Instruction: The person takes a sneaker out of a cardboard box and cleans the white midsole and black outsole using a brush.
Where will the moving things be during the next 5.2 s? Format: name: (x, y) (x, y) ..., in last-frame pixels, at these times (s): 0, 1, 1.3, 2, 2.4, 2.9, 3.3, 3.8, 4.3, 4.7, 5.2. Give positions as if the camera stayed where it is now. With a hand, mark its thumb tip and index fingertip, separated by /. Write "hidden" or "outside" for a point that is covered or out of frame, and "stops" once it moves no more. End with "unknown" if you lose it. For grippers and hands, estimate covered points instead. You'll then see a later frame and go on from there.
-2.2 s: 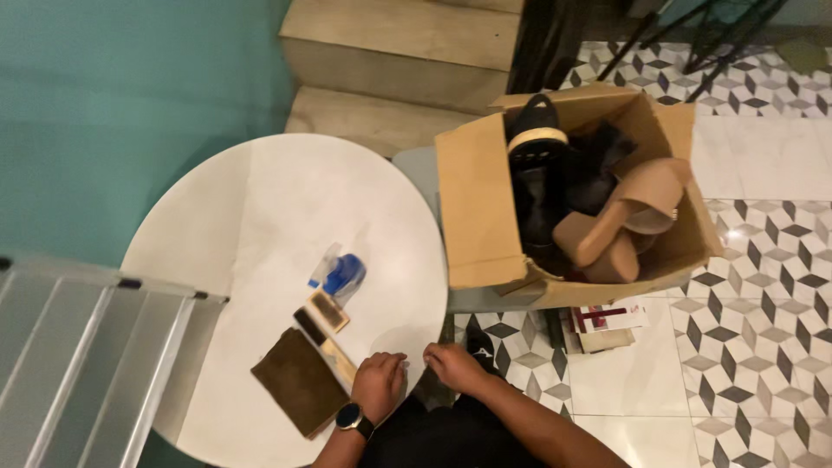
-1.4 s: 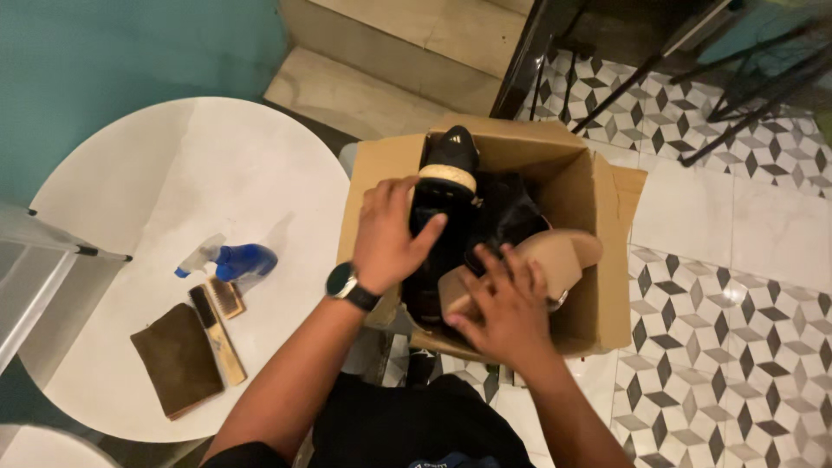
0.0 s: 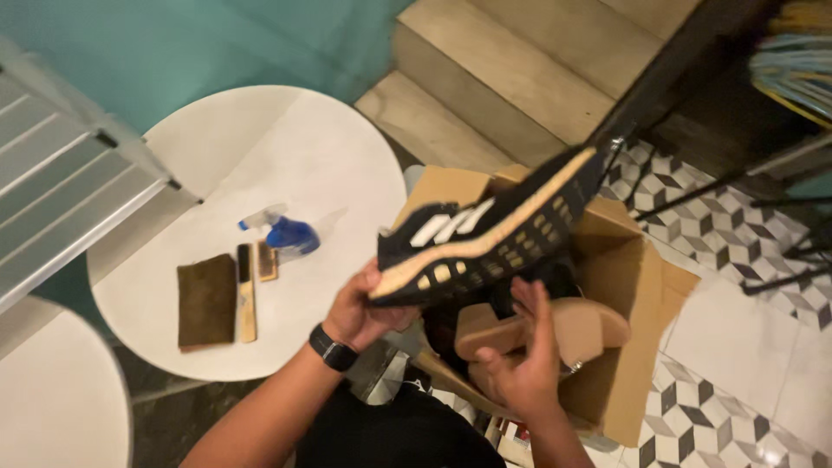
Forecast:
black sneaker with white stripes: (484, 234) (277, 301) (264, 305) (265, 316) (247, 314) (244, 314) (246, 300) (244, 303) (264, 309) (264, 317) (260, 314)
wooden block brush: (266, 260) (266, 260) (266, 260) (334, 304) (316, 317) (285, 312) (218, 325) (164, 376) (137, 420) (159, 397) (159, 385)
left hand: (374, 271)/(411, 239) (216, 359)/(258, 337) (185, 370)/(232, 346) (158, 380)/(149, 362) (135, 381)/(133, 363) (128, 383)/(124, 365) (134, 383)/(130, 373) (157, 385)/(161, 381) (171, 399)/(167, 399) (164, 408)/(164, 408) (162, 396)/(165, 395)
right hand: (477, 349)/(540, 280) (374, 307)/(385, 294) (361, 277)/(368, 250) (355, 308)/(365, 279) (334, 326)/(338, 292) (316, 302)/(328, 292) (255, 323)/(260, 291) (198, 384)/(218, 332) (174, 436)/(163, 384) (188, 409)/(193, 354) (186, 405)/(190, 349)

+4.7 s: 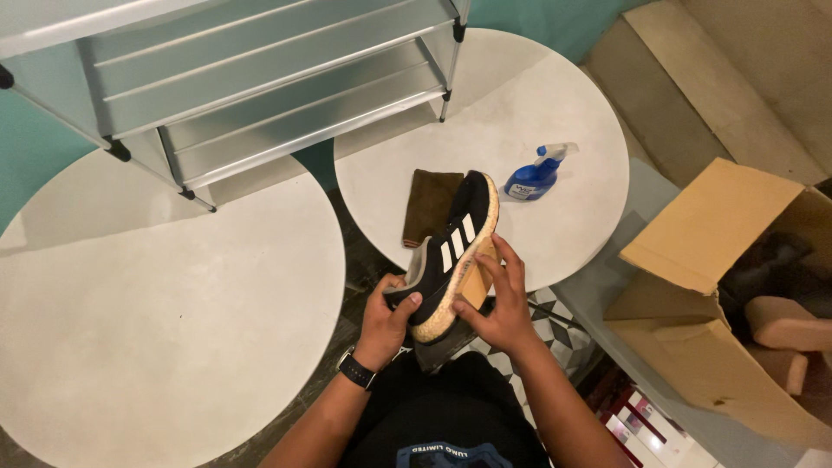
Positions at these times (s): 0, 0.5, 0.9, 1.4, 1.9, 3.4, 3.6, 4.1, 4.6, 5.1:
black sneaker with white stripes: (450, 254) (444, 248) (443, 248) (434, 237) (440, 227) (429, 221) (431, 222) (445, 229) (453, 228) (449, 222)
wooden block brush: (476, 279) (475, 267) (476, 263) (463, 239) (470, 186) (452, 207) (456, 206) (479, 213) (493, 220) (486, 217)
left hand: (419, 296)/(408, 297) (412, 285)/(405, 286) (414, 284)/(407, 285) (403, 273)/(399, 274) (407, 265)/(396, 265) (399, 252)/(394, 255) (401, 250)/(396, 255) (414, 252)/(410, 255) stops
right hand: (453, 304)/(477, 256) (450, 299)/(472, 251) (450, 298)/(472, 250) (440, 287)/(459, 237) (447, 251)/(457, 206) (433, 270)/(444, 230) (436, 270)/(445, 230) (449, 276)/(463, 239) (456, 277)/(471, 239) (449, 283)/(461, 242)

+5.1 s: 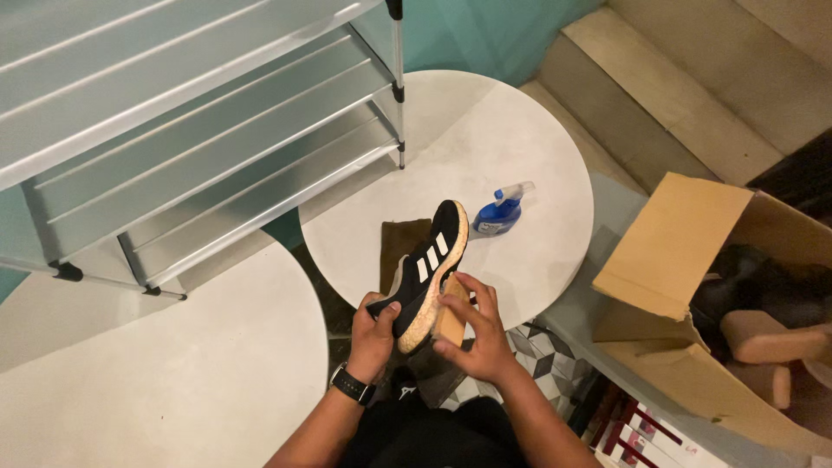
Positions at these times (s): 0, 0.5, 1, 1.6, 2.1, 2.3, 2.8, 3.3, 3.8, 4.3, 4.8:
black sneaker with white stripes: (426, 273) (425, 274) (416, 274) (420, 273) (425, 265) (430, 269) (443, 271) (460, 263) (478, 250) (469, 248) (461, 244)
wooden block brush: (451, 312) (465, 258) (432, 319) (452, 275) (445, 288) (467, 273) (476, 288) (493, 281) (521, 234) (507, 273) (510, 277)
left hand: (396, 305)/(393, 309) (393, 308)/(388, 311) (385, 308)/(378, 311) (390, 304)/(381, 305) (394, 298)/(385, 299) (398, 302)/(389, 301) (410, 302)/(402, 302) (432, 293)/(422, 294) (455, 287)/(442, 289) (452, 285)/(441, 289) (442, 283)/(433, 287)
right hand: (433, 345)/(440, 300) (437, 283)/(456, 243) (422, 359)/(413, 311) (426, 299)/(443, 259) (424, 319)/(435, 278) (441, 296)/(459, 261) (450, 313)/(468, 276) (471, 311)/(481, 270) (500, 263)/(508, 222) (495, 306)/(490, 263) (499, 319)/(495, 273)

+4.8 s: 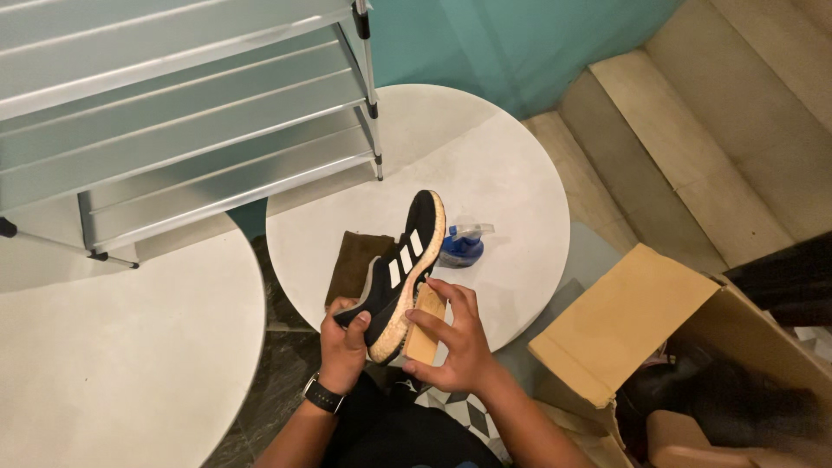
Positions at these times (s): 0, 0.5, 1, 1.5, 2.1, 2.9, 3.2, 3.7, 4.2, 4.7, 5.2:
black sneaker with white stripes: (399, 273) (395, 271) (386, 267) (373, 256) (364, 255) (368, 254) (376, 258) (388, 274) (386, 288) (384, 318) (386, 296)
wooden block brush: (425, 322) (410, 357) (416, 275) (434, 234) (420, 227) (408, 229) (362, 297) (399, 300) (401, 310) (414, 313) (363, 363)
left hand: (367, 311)/(364, 311) (364, 309)/(358, 309) (348, 307)/(347, 305) (319, 288)/(319, 285) (306, 280)/(309, 276) (321, 282)/(319, 279) (329, 290)/(329, 289) (343, 306)/(342, 301) (349, 322)/(345, 317) (351, 345)/(348, 340) (353, 331)/(348, 328)
right hand: (404, 364)/(409, 315) (398, 406)/(391, 354) (393, 302)/(409, 258) (403, 262)/(421, 224) (388, 254)/(408, 213) (376, 254)/(398, 213) (337, 331)/(349, 284) (369, 332)/(383, 290) (374, 344)/(385, 306) (387, 337)/(403, 301) (347, 405)/(345, 359)

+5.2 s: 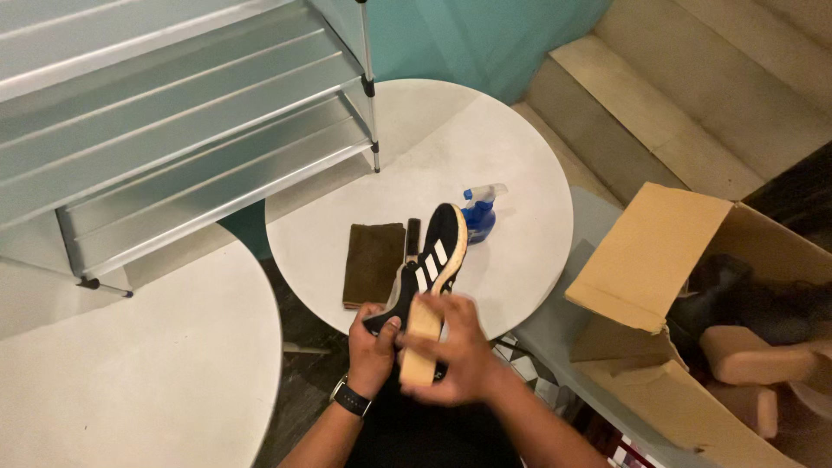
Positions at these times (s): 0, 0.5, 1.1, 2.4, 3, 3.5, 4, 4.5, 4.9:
black sneaker with white stripes: (424, 278) (411, 288) (413, 306) (414, 296) (401, 284) (394, 271) (401, 282) (410, 284) (396, 286)
wooden block brush: (421, 341) (477, 224) (478, 263) (426, 356) (433, 315) (413, 338) (419, 341) (420, 350) (429, 339)
left hand: (397, 317)/(389, 319) (373, 332)/(364, 325) (367, 342)/(363, 338) (391, 336)/(378, 340) (396, 331)/(383, 333) (390, 323)/(378, 329) (391, 333)/(379, 339) (389, 336)/(375, 343) (370, 330)/(375, 330)
right hand: (412, 388)/(404, 338) (461, 247)/(469, 211) (456, 296)/(468, 252) (413, 392)/(413, 345) (414, 349)/(417, 304) (401, 389)/(386, 343) (412, 390)/(396, 342) (420, 398)/(400, 338) (421, 391)/(413, 324)

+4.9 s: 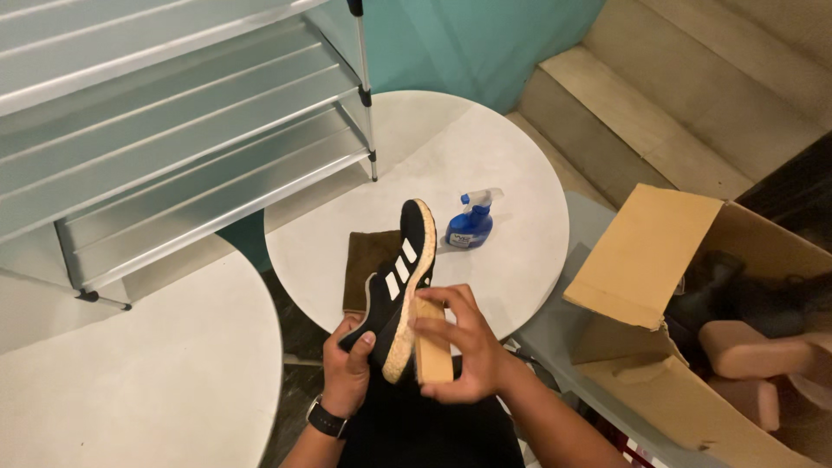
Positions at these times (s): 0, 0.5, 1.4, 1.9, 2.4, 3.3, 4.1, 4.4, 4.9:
black sneaker with white stripes: (398, 289) (410, 295) (418, 321) (414, 274) (393, 262) (421, 292) (427, 313) (421, 316) (409, 322)
wooden block brush: (432, 338) (439, 334) (490, 237) (445, 293) (444, 300) (469, 253) (498, 217) (491, 268) (470, 289)
left hand: (373, 332)/(378, 333) (379, 344)/(374, 351) (369, 375)/(358, 377) (396, 319)/(382, 330) (405, 305)/(393, 316) (402, 343)/(385, 348) (395, 369)/(363, 371) (384, 361)/(354, 364) (373, 361)/(345, 366)
right hand: (426, 390)/(416, 323) (430, 385)/(426, 326) (486, 265)/(479, 221) (429, 332)/(429, 282) (426, 330)/(431, 279) (441, 287)/(460, 240) (481, 245)/(486, 203) (472, 304)/(478, 258) (452, 323)/(456, 274)

